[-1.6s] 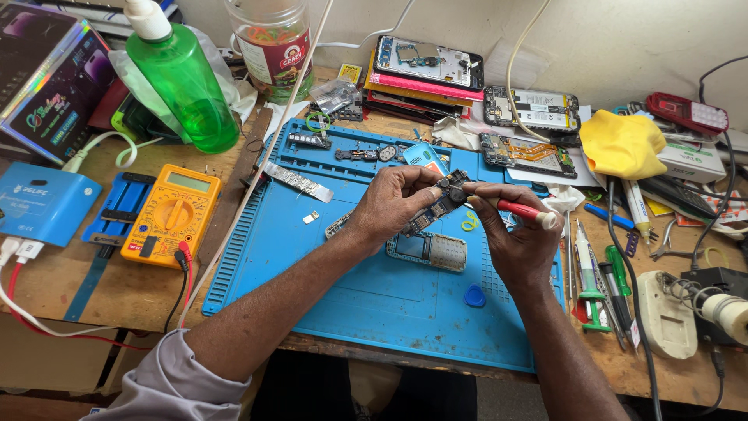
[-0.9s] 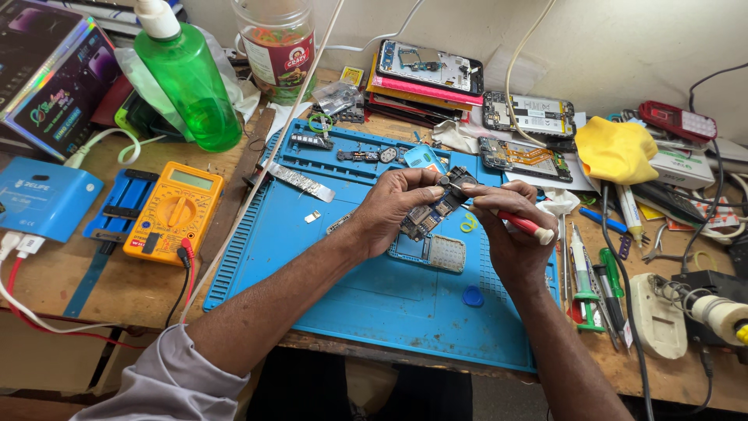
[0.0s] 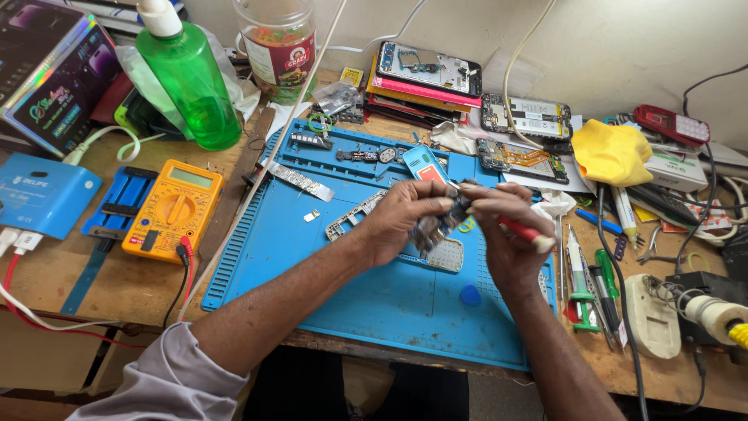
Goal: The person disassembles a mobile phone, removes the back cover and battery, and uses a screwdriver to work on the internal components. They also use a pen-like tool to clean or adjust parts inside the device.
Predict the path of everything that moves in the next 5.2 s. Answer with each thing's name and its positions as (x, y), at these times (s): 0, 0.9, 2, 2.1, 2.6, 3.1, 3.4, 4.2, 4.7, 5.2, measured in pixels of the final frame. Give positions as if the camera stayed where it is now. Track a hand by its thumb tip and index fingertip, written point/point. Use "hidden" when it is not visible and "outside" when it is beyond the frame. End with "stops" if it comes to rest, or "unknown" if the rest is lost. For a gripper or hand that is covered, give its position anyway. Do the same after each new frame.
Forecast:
phone circuit board with attached display: (442, 222) (447, 208) (441, 204) (441, 202) (442, 199) (446, 187) (456, 192) (439, 202) (433, 222) (431, 225)
red screwdriver with white cap: (524, 232) (513, 183) (495, 196) (496, 196) (502, 195) (516, 205) (532, 205) (499, 212) (475, 231) (473, 231)
left hand: (449, 201)/(457, 197) (451, 207)/(451, 189) (442, 192)/(445, 176) (442, 193)/(445, 176) (441, 187)/(450, 174) (446, 198)/(455, 173) (442, 191)/(459, 184) (438, 203)/(443, 192) (432, 220)/(436, 212) (432, 223)/(437, 213)
right hand: (473, 207)/(477, 206) (479, 188)/(475, 199) (466, 200)/(473, 175) (467, 199)/(474, 177) (470, 195)/(478, 171) (476, 194)/(477, 175) (481, 200)/(476, 188) (464, 203)/(456, 193) (447, 220)/(446, 213) (446, 224)/(444, 217)

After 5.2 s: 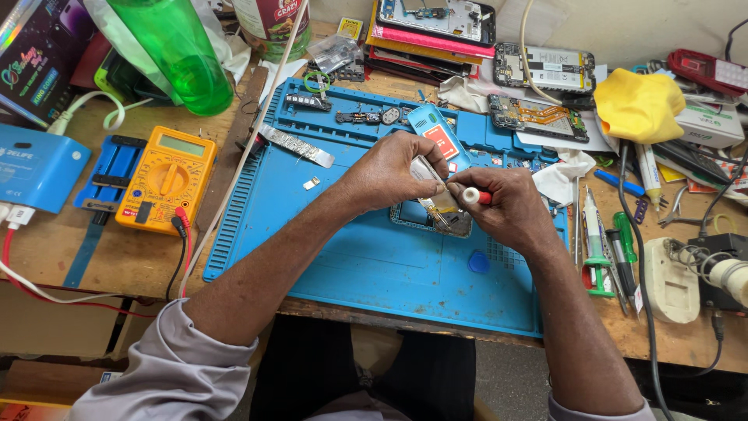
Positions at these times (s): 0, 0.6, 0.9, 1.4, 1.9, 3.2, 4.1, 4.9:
phone circuit board with attached display: (435, 192) (446, 182) (443, 184) (443, 189) (445, 164) (455, 147) (458, 145) (439, 138)
red screwdriver with white cap: (480, 198) (508, 165) (506, 178) (509, 185) (520, 170) (501, 189) (519, 183) (462, 188)
left hand: (436, 190)/(441, 179) (450, 177)/(448, 166) (448, 183)/(447, 171) (447, 193)/(449, 176) (443, 143)/(447, 141) (462, 188)/(467, 121) (455, 173)/(469, 136) (449, 181)/(455, 157)
right hand: (452, 191)/(450, 183) (472, 171)/(461, 168) (472, 191)/(462, 183) (472, 199)/(461, 190) (477, 167)/(473, 152) (476, 177)/(473, 167) (475, 183)/(481, 167) (465, 171)/(471, 164)

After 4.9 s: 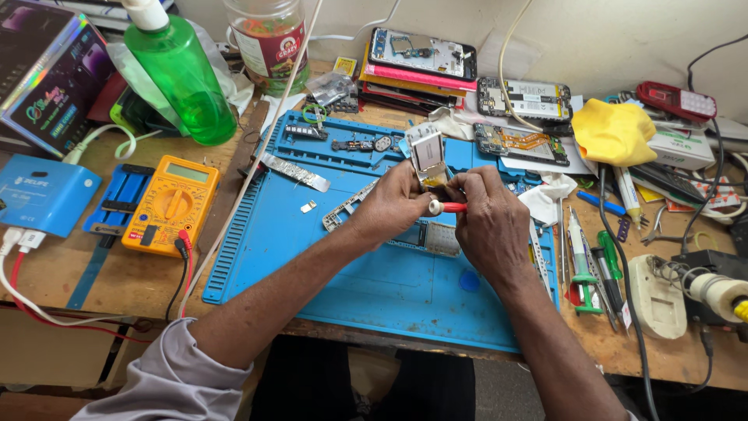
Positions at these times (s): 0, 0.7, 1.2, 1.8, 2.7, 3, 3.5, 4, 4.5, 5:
phone circuit board with attached display: (429, 161) (435, 172) (425, 170) (434, 167) (442, 175) (442, 176) (442, 161) (461, 169) stops
red screwdriver with white cap: (451, 207) (465, 208) (459, 215) (453, 232) (448, 223) (461, 220) (488, 187) (492, 170) (504, 165) (492, 170)
left hand: (439, 201)/(444, 178) (443, 199)/(442, 182) (421, 151)/(431, 158) (436, 206)/(445, 171) (441, 217)/(454, 188) (444, 214)/(452, 193) (436, 185)/(429, 158) (442, 192)/(445, 179) (444, 195)/(439, 183) (442, 193)/(445, 186)
right hand: (453, 191)/(458, 185) (462, 202)/(456, 182) (438, 206)/(439, 193) (444, 202)/(445, 196) (452, 196)/(452, 184) (448, 193)/(450, 182) (458, 178)/(447, 169) (475, 165)/(458, 183) (492, 158)/(467, 180) (465, 173)/(466, 185)

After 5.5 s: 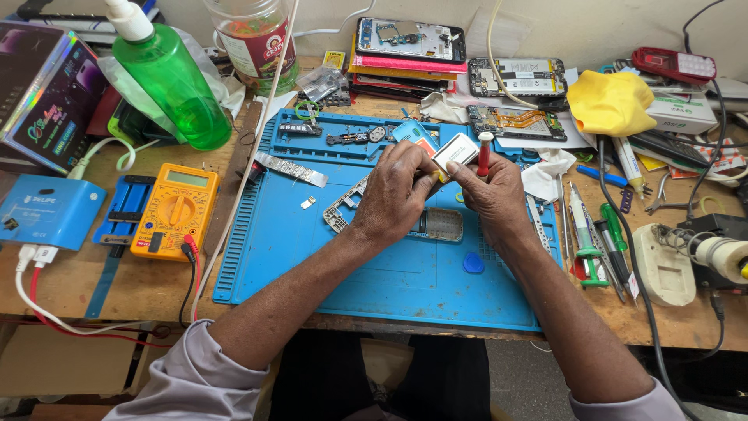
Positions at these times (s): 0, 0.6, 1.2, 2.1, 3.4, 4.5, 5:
phone circuit board with attached display: (448, 161) (442, 168) (432, 166) (421, 158) (447, 168) (436, 190) (432, 188)
red screwdriver with white cap: (484, 156) (479, 160) (472, 159) (474, 166) (505, 176) (474, 188) (476, 192)
left hand: (435, 177)/(428, 177) (427, 165)/(419, 169) (422, 160)/(418, 159) (413, 156)/(401, 133) (435, 169)/(435, 165) (433, 180)/(435, 180) (431, 176)/(433, 176)
right hand: (450, 167)/(456, 171) (447, 171)/(452, 176) (454, 165)/(445, 167) (447, 175)/(454, 155) (463, 167)/(467, 145) (463, 188)/(450, 172) (443, 208)/(443, 169)

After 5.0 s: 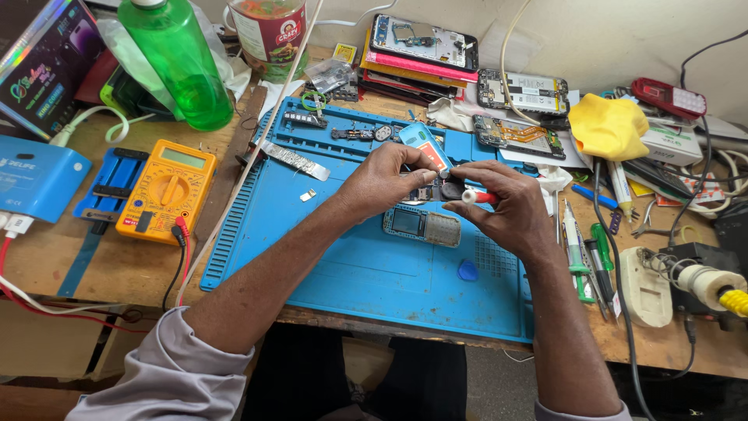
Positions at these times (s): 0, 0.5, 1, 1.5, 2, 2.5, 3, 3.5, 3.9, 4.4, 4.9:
phone circuit board with attached display: (436, 188) (437, 190) (439, 188) (438, 187) (435, 184) (437, 177) (440, 172) (445, 166) (445, 167) stops
red screwdriver with white cap: (480, 196) (483, 195) (487, 193) (491, 191) (497, 183) (501, 186) (506, 187) (510, 186) (523, 178) (532, 172) (533, 173)
left hand: (436, 177)/(436, 177) (435, 180)/(436, 179) (432, 182)/(438, 177) (434, 182)/(441, 177) (445, 171)/(438, 187) (445, 188)/(439, 175) (444, 193)/(447, 150) (442, 189)/(449, 150) (444, 190)/(449, 154) (450, 192)/(445, 160) (447, 193)/(443, 162)
right hand: (446, 209)/(450, 171) (447, 211)/(452, 171) (449, 208)/(453, 168) (449, 207)/(456, 166) (466, 175)/(465, 165) (469, 177)/(466, 166) (465, 196)/(477, 150) (468, 190)/(481, 146) (478, 182)/(486, 142) (485, 176)/(487, 150) (482, 175)/(486, 152)

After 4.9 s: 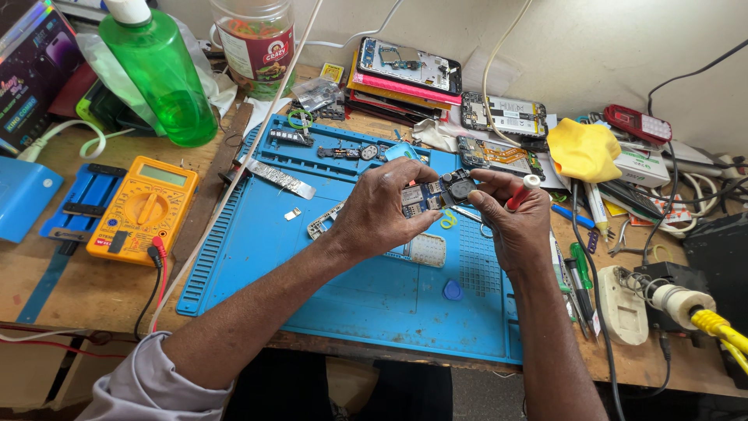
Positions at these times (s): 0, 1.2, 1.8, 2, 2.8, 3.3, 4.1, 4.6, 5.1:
phone circuit board with attached display: (435, 194) (446, 215) (445, 202) (447, 206) (458, 208) (458, 208) (460, 206) (459, 207) (456, 215)
red screwdriver with white cap: (520, 195) (502, 197) (481, 204) (487, 204) (498, 203) (497, 202) (499, 198) (497, 193) (487, 192)
left hand: (438, 215)/(433, 184) (439, 217)/(434, 176) (443, 206)/(431, 161) (434, 215)/(437, 153) (434, 218)/(450, 182) (434, 218)/(449, 179) (431, 216)/(446, 168) (430, 196)/(438, 170) (428, 181)/(431, 186)
right hand: (471, 197)/(475, 174) (502, 206)/(507, 193) (452, 219)/(450, 206) (462, 215)/(452, 200) (472, 207)/(463, 195) (472, 206)/(463, 193) (475, 202)/(464, 192) (474, 201)/(461, 197) (474, 196)/(448, 207)

